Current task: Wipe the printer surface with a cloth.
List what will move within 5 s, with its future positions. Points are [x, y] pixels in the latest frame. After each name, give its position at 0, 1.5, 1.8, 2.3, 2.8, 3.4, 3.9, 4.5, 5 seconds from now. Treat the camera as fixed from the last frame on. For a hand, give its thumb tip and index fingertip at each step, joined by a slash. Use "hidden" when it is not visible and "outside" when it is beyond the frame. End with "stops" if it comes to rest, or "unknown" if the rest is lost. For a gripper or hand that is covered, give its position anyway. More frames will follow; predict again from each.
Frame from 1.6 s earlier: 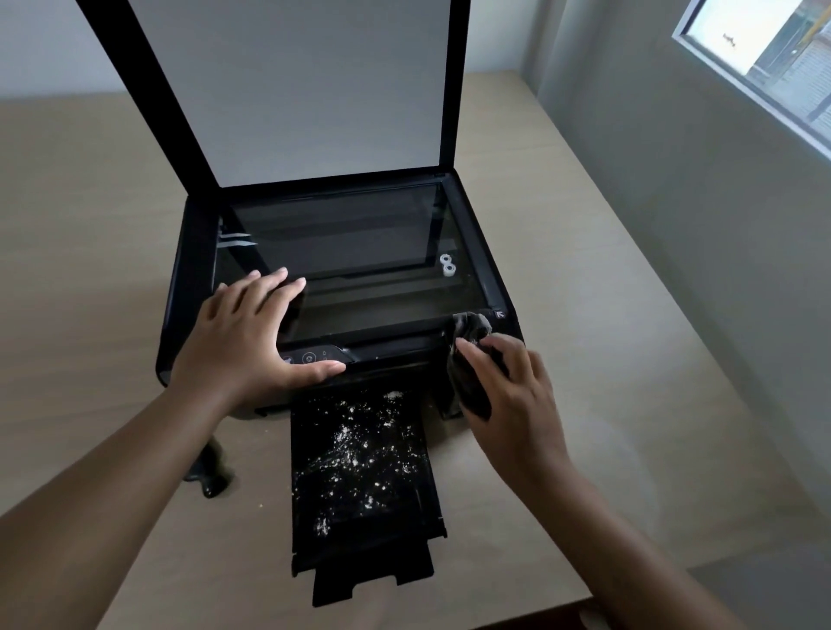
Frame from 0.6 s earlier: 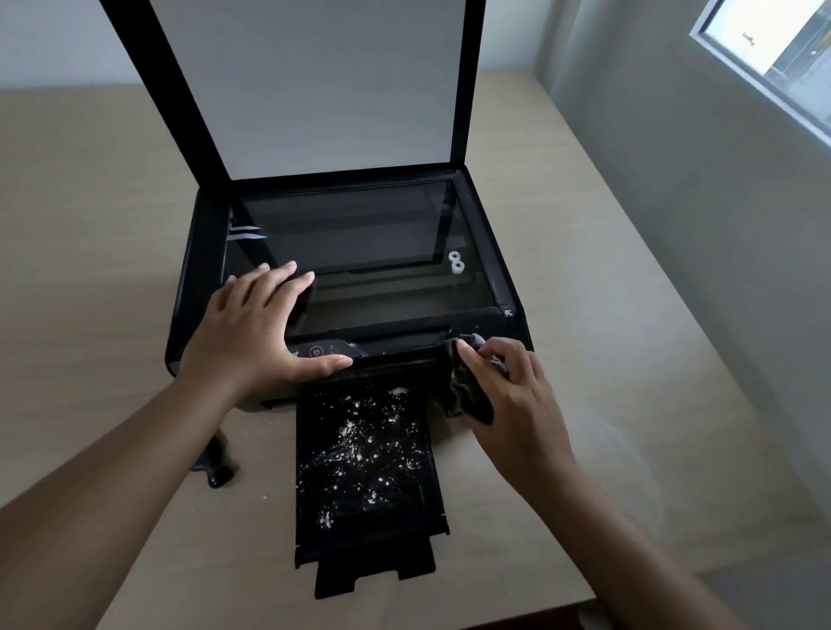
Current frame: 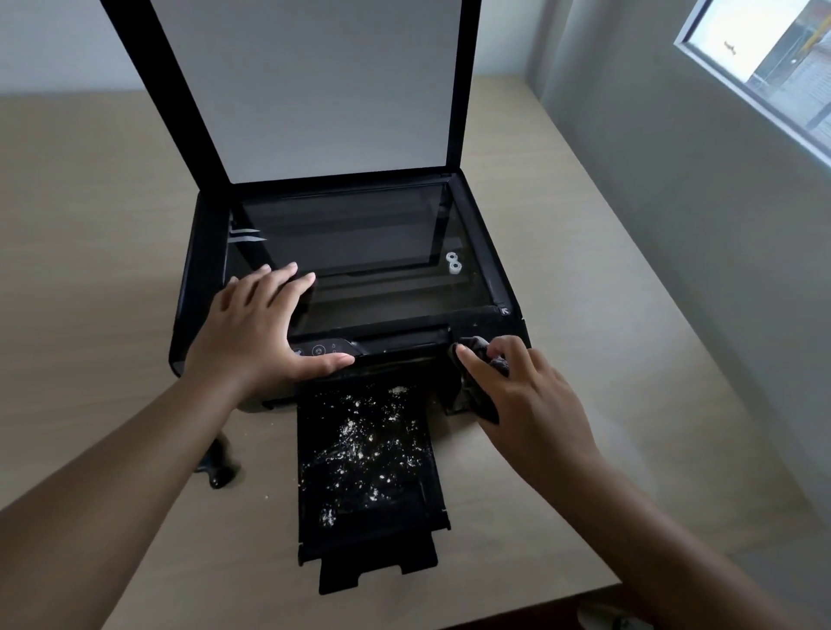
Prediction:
dark gray cloth: [475, 378] [468, 341] [452, 344] [453, 339] [460, 339] [466, 313] [493, 335] [512, 321] [532, 331]
right hand: [474, 415]/[466, 348] [451, 357]/[461, 316] [443, 371]/[450, 336] [449, 369]/[446, 335] [454, 364]/[457, 325] [457, 329]/[465, 290] [485, 353]/[498, 318] [502, 328]/[520, 293] [520, 338]/[531, 313]

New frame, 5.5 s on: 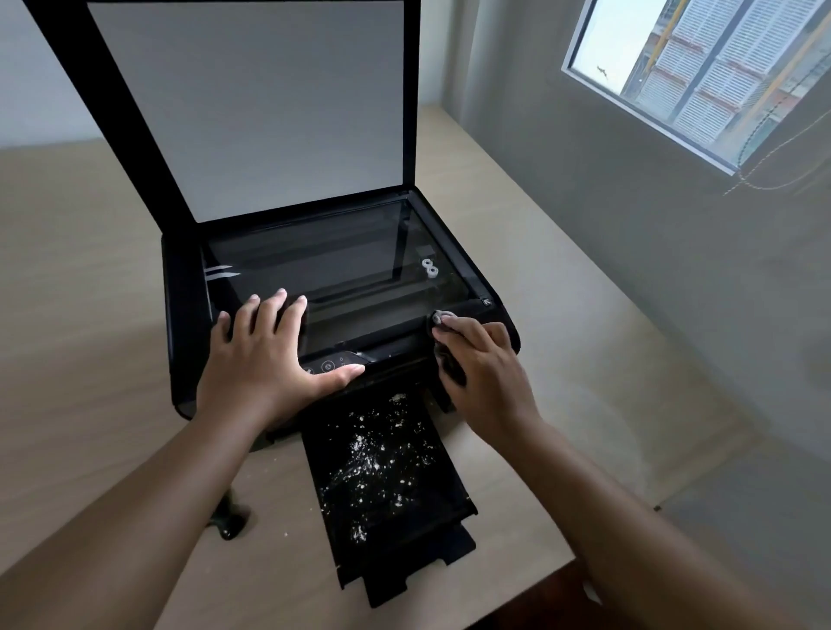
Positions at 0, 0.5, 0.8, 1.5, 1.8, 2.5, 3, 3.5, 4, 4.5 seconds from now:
dark gray cloth: [447, 351] [472, 357] [481, 371] [441, 355] [444, 353] [422, 345] [451, 333] [461, 329] [481, 375] [490, 376]
right hand: [439, 364]/[433, 330] [469, 366]/[458, 327] [483, 381]/[466, 342] [433, 354]/[420, 328] [439, 354]/[428, 327] [413, 348]/[402, 331] [455, 336]/[444, 328] [445, 331]/[445, 319] [448, 320]/[448, 316] [444, 314]/[459, 302]

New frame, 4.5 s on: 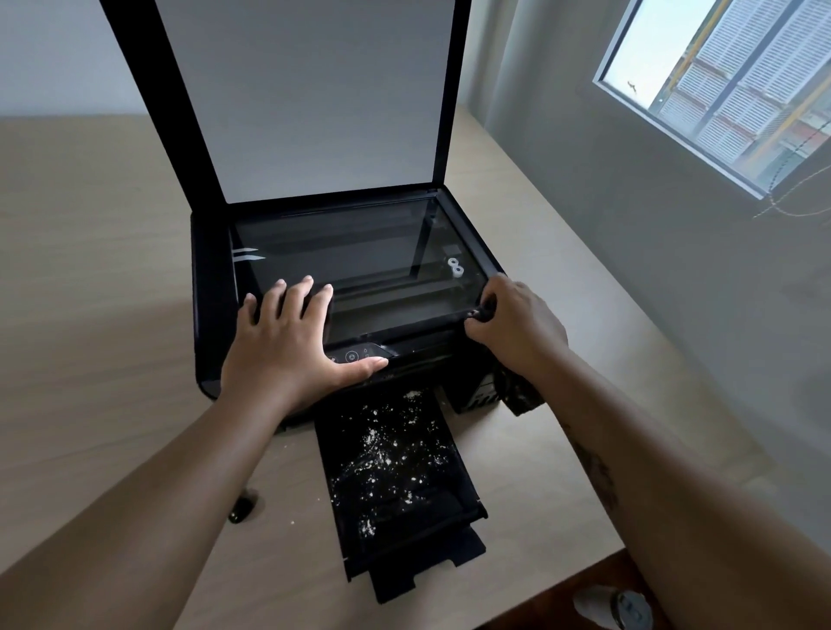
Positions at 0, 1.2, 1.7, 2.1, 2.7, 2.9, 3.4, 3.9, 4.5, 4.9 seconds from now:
dark gray cloth: [512, 379] [481, 338] [466, 353] [480, 351] [509, 359] [522, 359] [480, 371] [491, 425] [511, 392] [496, 419]
right hand: [470, 314]/[485, 303] [470, 332]/[487, 301] [458, 357]/[455, 320] [460, 377]/[474, 314] [523, 361]/[525, 320] [525, 367]/[558, 325] [481, 371]/[485, 328] [487, 409]/[517, 383] [498, 387]/[523, 378] [491, 413]/[501, 408]

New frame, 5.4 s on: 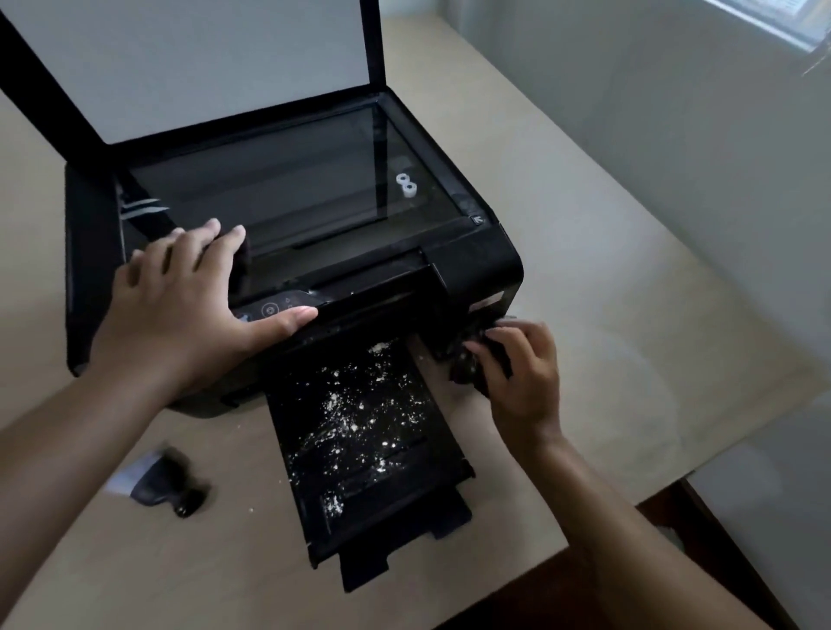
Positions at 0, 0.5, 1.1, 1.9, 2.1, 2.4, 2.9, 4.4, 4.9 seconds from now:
dark gray cloth: [480, 361] [477, 378] [453, 342] [407, 339] [389, 320] [315, 362] [381, 327] [386, 321] [297, 373]
left hand: [309, 311]/[234, 225] [310, 310]/[237, 227] [306, 312]/[235, 222] [300, 305]/[234, 225] [284, 295]/[236, 224] [264, 309]/[241, 227] stops
right hand: [477, 343]/[489, 339] [465, 383]/[476, 358] [474, 363]/[445, 335] [401, 333]/[438, 318] [408, 301]/[422, 296] [325, 341]/[346, 337] [395, 307]/[414, 308] [408, 302]/[408, 312] [273, 356]/[315, 354]

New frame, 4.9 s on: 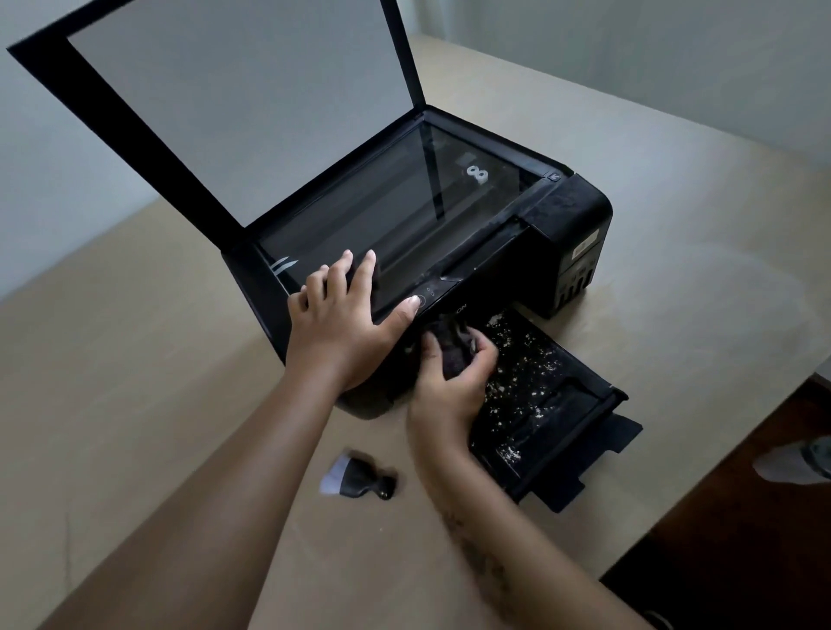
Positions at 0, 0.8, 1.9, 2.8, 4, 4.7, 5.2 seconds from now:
dark gray cloth: [451, 346] [505, 290] [421, 364] [517, 276] [580, 320] [573, 323] [598, 313]
left hand: [413, 299]/[369, 249] [411, 299]/[367, 249] [414, 300]/[368, 247] [412, 297]/[367, 247] [411, 295]/[367, 250] [396, 299]/[343, 279] [391, 300]/[339, 279]
right hand: [428, 336]/[458, 327] [492, 277]/[517, 285] [399, 354]/[420, 357] [544, 287]/[520, 267] [574, 327]/[564, 298] [569, 330]/[552, 309] [593, 328]/[587, 298]

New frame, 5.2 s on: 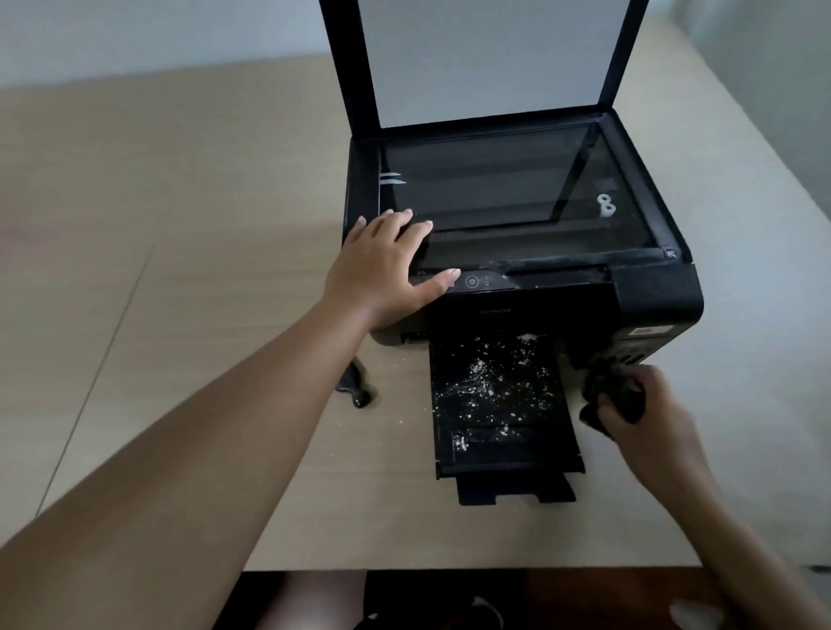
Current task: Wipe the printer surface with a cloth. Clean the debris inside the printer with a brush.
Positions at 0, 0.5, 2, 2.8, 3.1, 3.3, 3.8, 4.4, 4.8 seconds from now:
dark gray cloth: [614, 394] [386, 376] [320, 395] [270, 416] [291, 416] [280, 424] [296, 427] stops
small black brush with white bristles: [352, 382] [352, 382] [352, 382] [347, 375] [348, 375] [381, 361] [549, 350] [436, 360] [564, 355]
left hand: [451, 270]/[423, 224] [422, 266]/[419, 220] [284, 319]/[281, 288] [261, 427]/[264, 381] [285, 422]/[291, 394] [295, 382]/[298, 355] [434, 240]/[430, 206] [438, 249]/[435, 215] [440, 249]/[435, 215]
right hand: [602, 402]/[617, 375] [390, 400]/[388, 368] [318, 422]/[322, 381] [337, 406]/[338, 371] [345, 396]/[342, 370] [376, 380]/[376, 378] [541, 352]/[551, 349] [438, 350]/[446, 373] [554, 353]/[565, 369]

